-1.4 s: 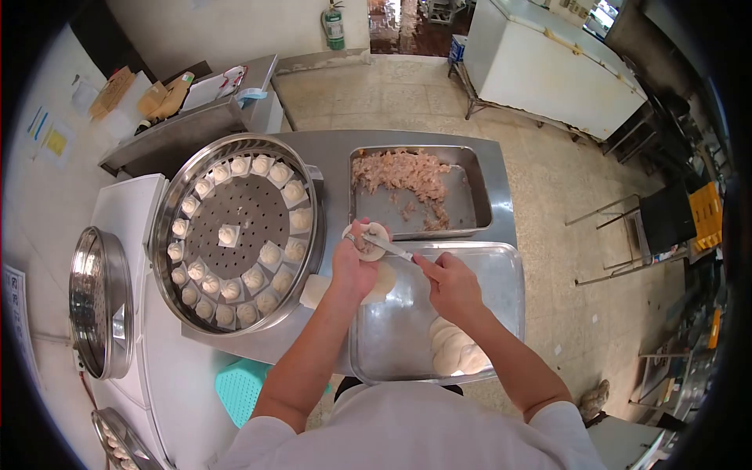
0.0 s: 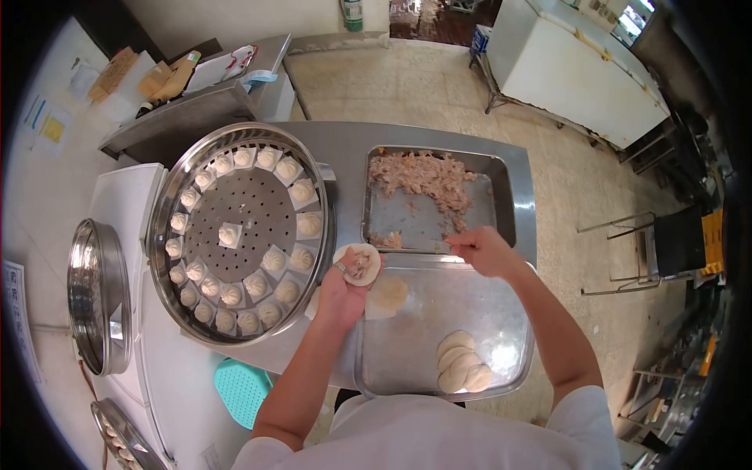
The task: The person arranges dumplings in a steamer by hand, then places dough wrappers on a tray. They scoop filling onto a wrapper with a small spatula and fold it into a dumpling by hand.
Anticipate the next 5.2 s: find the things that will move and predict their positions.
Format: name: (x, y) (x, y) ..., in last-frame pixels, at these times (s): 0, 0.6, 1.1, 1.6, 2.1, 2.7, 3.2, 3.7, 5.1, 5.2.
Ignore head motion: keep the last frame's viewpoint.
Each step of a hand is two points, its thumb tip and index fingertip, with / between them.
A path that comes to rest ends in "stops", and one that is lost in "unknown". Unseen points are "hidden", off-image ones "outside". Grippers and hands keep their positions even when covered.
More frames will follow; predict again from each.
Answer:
small metal spatula: (432, 243) (412, 276) (416, 312) (460, 232) (467, 234) stops
round dough wrapper with meat filling: (358, 263) (373, 271) (373, 307) (340, 327) (347, 337) (395, 367) (456, 385) (467, 387) (427, 398) (426, 401)
left hand: (345, 250)/(364, 248) (347, 253)/(374, 252) (351, 282)/(380, 287) (340, 322)/(350, 312) (338, 326)/(359, 321) (403, 369)/(412, 356) (462, 385)/(462, 368) (474, 388)/(476, 375) (437, 401)/(440, 387) (438, 403)/(441, 389)
right hand: (456, 251)/(446, 242) (452, 312)/(435, 292) (459, 336)/(433, 325) (477, 258)/(474, 251) (372, 350)/(366, 348) (416, 371)/(409, 367) (482, 386)/(475, 384) (487, 389)/(485, 387) (447, 405)/(447, 396) (451, 409)/(450, 404)

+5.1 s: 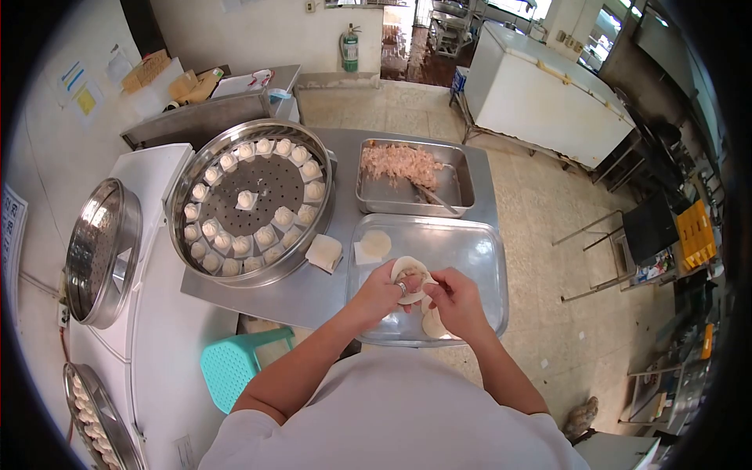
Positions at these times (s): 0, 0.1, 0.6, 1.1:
left hand: (419, 276)/(420, 272) (420, 276)/(421, 272) (419, 274)/(422, 278) (421, 286)/(425, 289)

